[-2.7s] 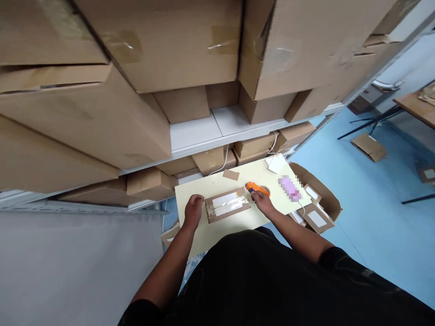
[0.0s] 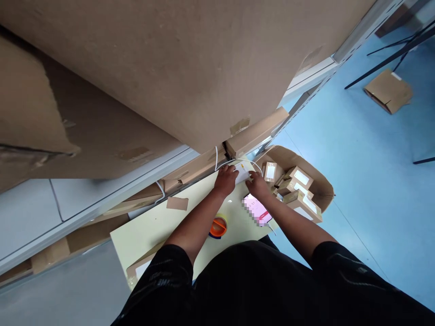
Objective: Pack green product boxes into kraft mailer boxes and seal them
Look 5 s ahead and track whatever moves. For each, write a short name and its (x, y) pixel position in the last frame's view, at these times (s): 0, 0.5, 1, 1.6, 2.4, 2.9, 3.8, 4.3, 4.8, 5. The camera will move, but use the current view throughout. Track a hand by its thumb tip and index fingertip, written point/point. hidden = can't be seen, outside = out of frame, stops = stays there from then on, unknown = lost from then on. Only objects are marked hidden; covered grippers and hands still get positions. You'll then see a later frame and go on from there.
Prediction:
white adhesive label: (242, 172) (238, 175) (238, 174) (236, 176) (218, 186) (212, 191) (199, 206) (197, 226) (171, 262) (154, 286)
left hand: (233, 178)/(238, 176) (234, 181)/(238, 180) (233, 182)/(238, 181) (237, 177)/(235, 184) (218, 187)/(213, 195) (208, 192)/(205, 201) (192, 210)/(191, 221) (180, 238)/(186, 235) (132, 299)/(143, 292) (112, 321)/(123, 315)
right hand: (248, 181)/(248, 173) (243, 182)/(245, 181) (244, 177)/(244, 177) (238, 182)/(239, 186) (234, 191)/(228, 181) (228, 187)/(220, 175) (229, 192)/(222, 175) (198, 227)/(197, 226) (163, 282)/(173, 268) (148, 315)/(160, 298)

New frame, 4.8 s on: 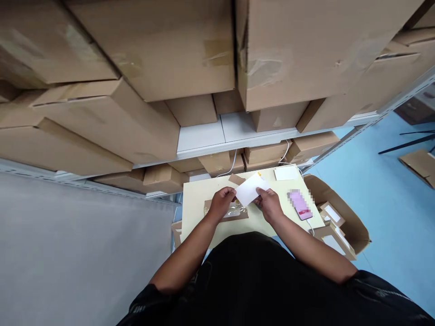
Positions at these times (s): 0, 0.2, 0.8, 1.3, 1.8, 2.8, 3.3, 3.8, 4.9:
white adhesive label: (251, 189) (237, 198) (238, 211) (256, 200) (240, 205) (229, 210) (230, 209) (234, 213) (213, 210)
white label backing paper: hidden hidden hidden hidden hidden hidden hidden (229, 211) (147, 255)
left hand: (235, 191)/(235, 195) (221, 198)/(222, 202) (223, 198)/(225, 201) (238, 206)/(239, 209) (226, 207)/(228, 211) (227, 207)/(228, 214) (229, 208)/(229, 214) (225, 211)/(225, 215) (142, 258)/(144, 261)
right hand: (257, 187)/(256, 188) (251, 196)/(250, 197) (253, 200)/(250, 200) (270, 192)/(269, 191) (259, 199)/(261, 191) (231, 214)/(227, 213) (232, 212)/(229, 213) (238, 206)/(238, 212) (221, 203)/(222, 208)

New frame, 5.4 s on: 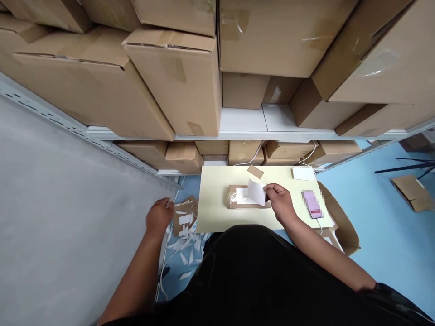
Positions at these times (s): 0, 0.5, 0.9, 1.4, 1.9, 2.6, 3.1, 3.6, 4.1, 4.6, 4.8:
white adhesive label: (256, 192) (261, 186) (266, 192) (257, 193) (250, 195) stops
left hand: (171, 203)/(171, 201) (264, 199)/(260, 199) (258, 199)/(257, 203) (243, 196)/(241, 201) (237, 196)/(238, 199) (236, 199)/(236, 201) (234, 199)/(233, 198) (229, 195)/(227, 193) (233, 204)/(230, 197) stops
right hand: (265, 187)/(264, 192) (267, 186)/(267, 191) (274, 194)/(273, 197) (271, 197)/(272, 200) (265, 198)/(264, 202) (262, 199)/(263, 201) (265, 199)/(268, 200) (270, 198)/(266, 196) (267, 201)/(264, 201) (267, 201)/(265, 200) (267, 200)/(264, 198)

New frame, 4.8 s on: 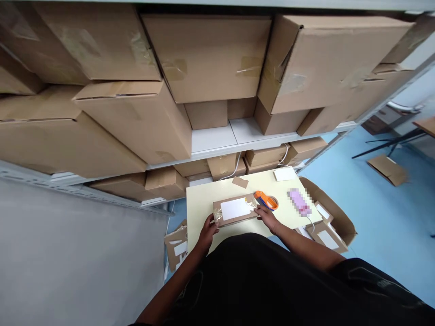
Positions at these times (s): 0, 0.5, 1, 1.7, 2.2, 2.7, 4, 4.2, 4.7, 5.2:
kraft mailer box with white label: (235, 209) (229, 206) (249, 203) (292, 198) (328, 208) (344, 210) (331, 234) stops
white adhesive label: (235, 208) (230, 206) (255, 205) (311, 201) (351, 206) (381, 208) (373, 226) (373, 226) hidden hidden
left hand: (218, 222)/(216, 214) (207, 219)/(208, 210) (236, 221)/(233, 209) (302, 205)/(295, 194) (340, 188)/(337, 184) (377, 190)/(369, 187) (350, 182)/(344, 184) (354, 185)/(346, 187) (361, 210)/(348, 209) (328, 259)/(312, 248)
right hand: (255, 209)/(253, 208) (254, 211)/(252, 207) (288, 214)/(280, 207) (351, 220)/(336, 212) (394, 234)/(378, 228) (431, 237)/(413, 231) (392, 232)/(378, 230) (396, 232)/(380, 230) (397, 225)/(380, 224) (360, 228)/(345, 226)

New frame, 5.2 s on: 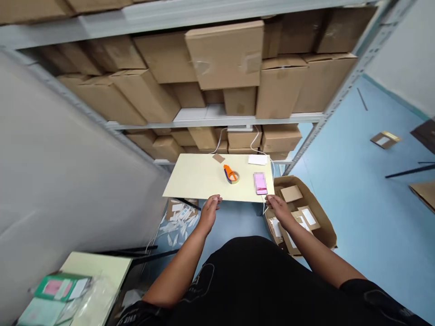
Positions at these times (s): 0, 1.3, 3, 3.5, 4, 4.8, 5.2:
green product box with pink picture: hidden outside outside outside outside (24, 316) (106, 235)
left hand: (216, 197)/(220, 197) (93, 295)/(110, 283) outside outside outside outside/(22, 322) (78, 252)/(91, 248)
right hand: (268, 197)/(265, 198) (152, 228)/(159, 228) outside outside unknown

